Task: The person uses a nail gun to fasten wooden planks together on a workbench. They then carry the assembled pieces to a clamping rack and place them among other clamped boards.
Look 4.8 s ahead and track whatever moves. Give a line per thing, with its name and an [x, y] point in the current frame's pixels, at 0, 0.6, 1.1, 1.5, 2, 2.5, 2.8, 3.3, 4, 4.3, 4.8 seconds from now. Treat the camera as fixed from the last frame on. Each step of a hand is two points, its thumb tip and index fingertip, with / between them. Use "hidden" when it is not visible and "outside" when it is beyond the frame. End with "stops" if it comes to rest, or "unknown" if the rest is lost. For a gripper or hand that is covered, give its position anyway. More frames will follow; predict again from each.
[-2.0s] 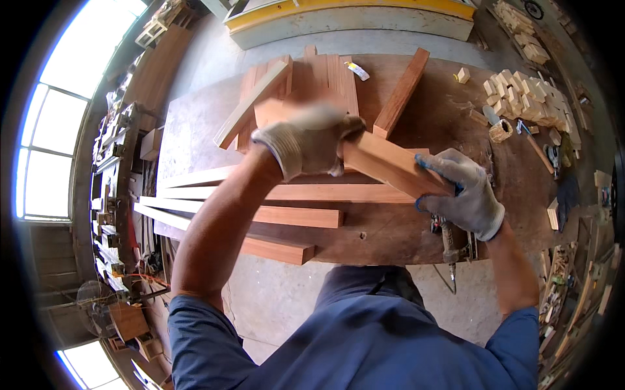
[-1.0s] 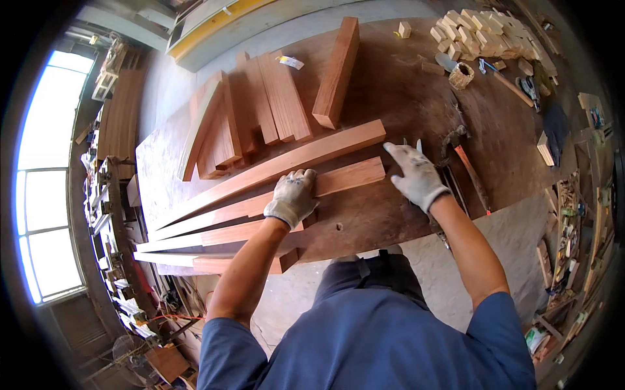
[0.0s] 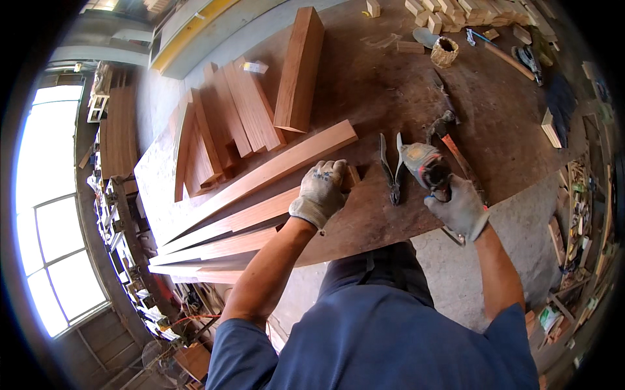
pneumatic nail gun: [430, 171] [402, 164] [396, 166] [395, 166] [395, 165] [405, 164] [414, 168] [432, 175] [421, 150] [334, 151] [250, 175]
short reddish wooden block: [293, 199] [292, 199] [292, 199] [293, 199] [293, 200] [292, 199] [290, 197] [309, 188] [378, 159] [371, 161] [383, 156]
left hand: [345, 188]/[344, 163] [349, 188]/[346, 158] [348, 184]/[348, 159] [348, 183]/[348, 159] [348, 183]/[348, 159] [350, 184]/[349, 156] [328, 193]/[323, 156] [301, 192]/[304, 170] [375, 159]/[375, 139] [338, 173]/[335, 154] [326, 153]/[329, 141]
right hand: [431, 202]/[430, 177] [412, 186]/[408, 177] [407, 187]/[403, 178] [405, 188]/[403, 181] [404, 185]/[399, 178] [414, 186]/[408, 173] [419, 189]/[415, 160] [425, 193]/[437, 173] [423, 181]/[434, 154] [351, 175]/[352, 143] [271, 180]/[273, 166]

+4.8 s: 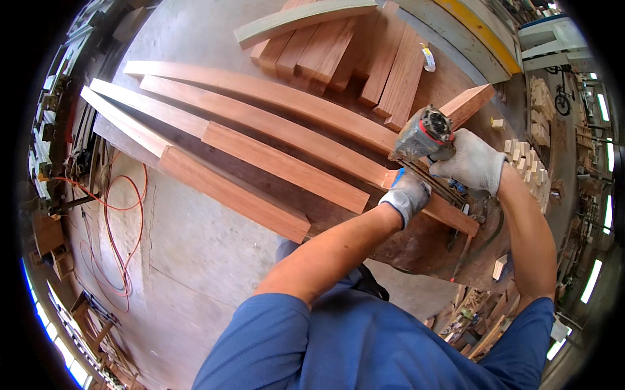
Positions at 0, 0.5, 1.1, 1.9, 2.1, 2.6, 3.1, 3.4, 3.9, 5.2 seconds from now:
pneumatic nail gun: [426, 146] [403, 144] [387, 149] [446, 140] [495, 208] [442, 259] [418, 223] [417, 223] [430, 224] [430, 224]
short reddish wooden block: [433, 203] [436, 203] [435, 202] [434, 202] [423, 196] [408, 185] [348, 158] stops
short curved wooden block with pale edge: [305, 19] [305, 19] [305, 19] [305, 19] [305, 19] [305, 19] [305, 19] [310, 19] [315, 31] [397, 142]
long curved reddish plank: [317, 146] [317, 146] [317, 146] [317, 146] [317, 146] [315, 141] [245, 113] stops
left hand: [430, 175]/[430, 166] [429, 185]/[427, 180] [432, 187]/[427, 185] [419, 190]/[420, 186] [408, 182]/[409, 179] [351, 154]/[354, 150] [269, 132]/[286, 122] [271, 52]/[264, 21] [297, 63]/[294, 58] [377, 140]/[384, 120]
right hand: [437, 170]/[434, 158] [425, 161]/[427, 149] [416, 162]/[420, 143] [458, 173]/[456, 155] [488, 238]/[493, 202] [432, 266]/[437, 256] [412, 238]/[428, 223] [408, 244]/[429, 226] [430, 220]/[445, 206] [444, 180]/[450, 161]

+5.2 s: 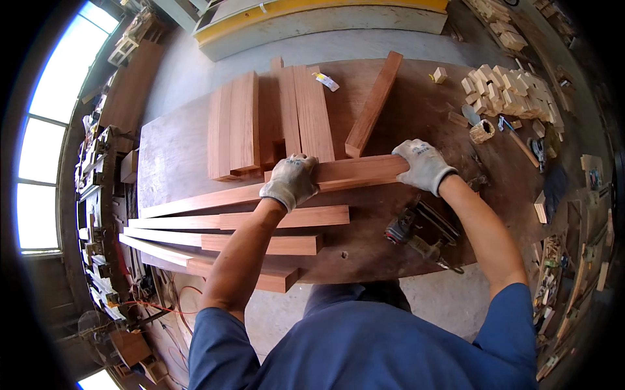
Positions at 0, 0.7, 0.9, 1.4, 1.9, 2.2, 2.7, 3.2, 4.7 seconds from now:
pneumatic nail gun: [418, 226] [415, 223] [414, 224] [414, 223] [449, 185] [444, 175] [432, 173] [430, 172] [363, 134]
left hand: [316, 186]/[314, 165] [309, 193]/[308, 172] [302, 196]/[300, 173] [375, 188]/[380, 153] [380, 183]/[383, 159] [379, 183]/[382, 161] [380, 183]/[384, 163] [381, 182]/[384, 163] [324, 177]/[327, 164]
right hand: [401, 177]/[399, 155] [413, 242]/[426, 213] [410, 248]/[427, 216] [402, 248]/[410, 222] [445, 209]/[444, 196] [441, 197]/[437, 188] [433, 194]/[429, 190] [432, 192]/[426, 187] [385, 155]/[380, 134]

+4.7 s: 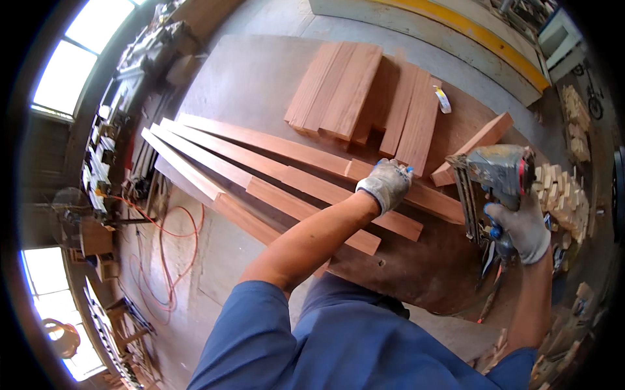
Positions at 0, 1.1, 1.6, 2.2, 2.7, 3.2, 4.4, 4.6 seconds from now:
pneumatic nail gun: [493, 185] [337, 126] [339, 132] [335, 142] [334, 141] [437, 146] [452, 264] [452, 272]
short curved wooden block with pale edge: [408, 191] [423, 192] [425, 193] [427, 192] [431, 192] [422, 192] [414, 192] [396, 195]
left hand: [401, 185]/[408, 174] [424, 164]/[429, 151] [426, 183]/[430, 173] [428, 173]/[435, 161] [432, 174]/[438, 165] [412, 183]/[416, 180] [398, 191]/[409, 165] [340, 222]/[336, 197]
right hand: [491, 208]/[490, 187] [366, 142]/[369, 135] [366, 142]/[373, 136] [362, 149]/[374, 136] [361, 150]/[374, 135] [443, 175]/[456, 151] [441, 261]/[455, 244] [367, 265]/[374, 241]

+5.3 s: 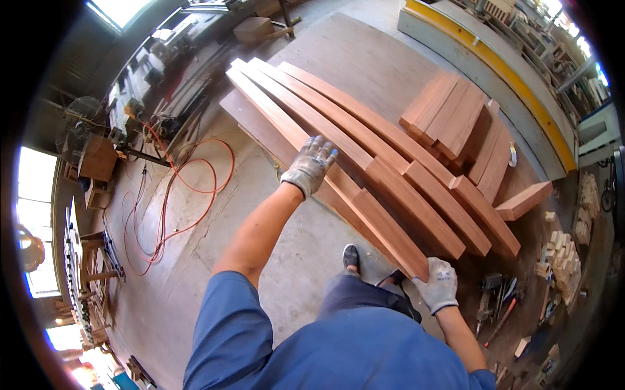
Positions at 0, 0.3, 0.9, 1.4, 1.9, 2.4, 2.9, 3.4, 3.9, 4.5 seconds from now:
long curved plank with attached block: [330, 175] [351, 190] [312, 295] [285, 318] [275, 327] [305, 339] [313, 340] [274, 345] [229, 365] [183, 359]
long curved plank with attached block: [371, 166] [371, 166] [371, 166] [370, 171] [373, 152] [355, 152] [341, 126] [264, 208] [224, 246] [177, 269]
left hand: [319, 170]/[335, 151] [347, 190]/[358, 186] [294, 291]/[295, 274] [290, 340]/[276, 325] [303, 347]/[292, 348] [330, 342]/[330, 346] [337, 331]/[340, 333] [296, 336]/[302, 340] [232, 346]/[241, 352] [178, 345]/[186, 348]
right hand: [416, 280]/[430, 262] [434, 300]/[448, 280] [449, 309]/[451, 292] [387, 199]/[386, 166] [365, 163]/[375, 145] [358, 177]/[367, 160] [364, 162]/[366, 147] [280, 238]/[284, 236] [230, 255]/[235, 254] [171, 275]/[173, 267]

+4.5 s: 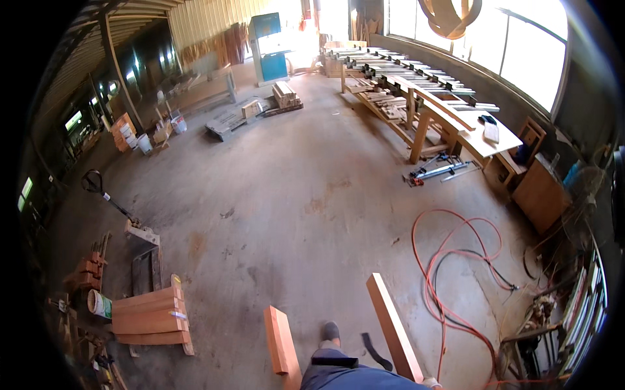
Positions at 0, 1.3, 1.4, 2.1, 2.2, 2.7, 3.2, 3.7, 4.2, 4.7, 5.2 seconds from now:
long curved plank with attached block: [289, 370] hidden hidden hidden hidden [327, 108] [360, 64] [385, 69] [398, 83] [401, 79] [401, 77]
long curved plank with attached block: [408, 363] [388, 179] [390, 157] [421, 72] [421, 71] [433, 90] [431, 100] [431, 104] [427, 106] [430, 116] [432, 111]
right hand: [412, 386]/[417, 383] [386, 178]/[392, 182] [385, 154]/[393, 158] [416, 61]/[425, 65] [419, 60]/[427, 63] [437, 77]/[443, 82] [438, 88]/[442, 94] [438, 91]/[441, 97] [433, 95]/[436, 101] [438, 107]/[438, 111] [441, 114]/[440, 122]

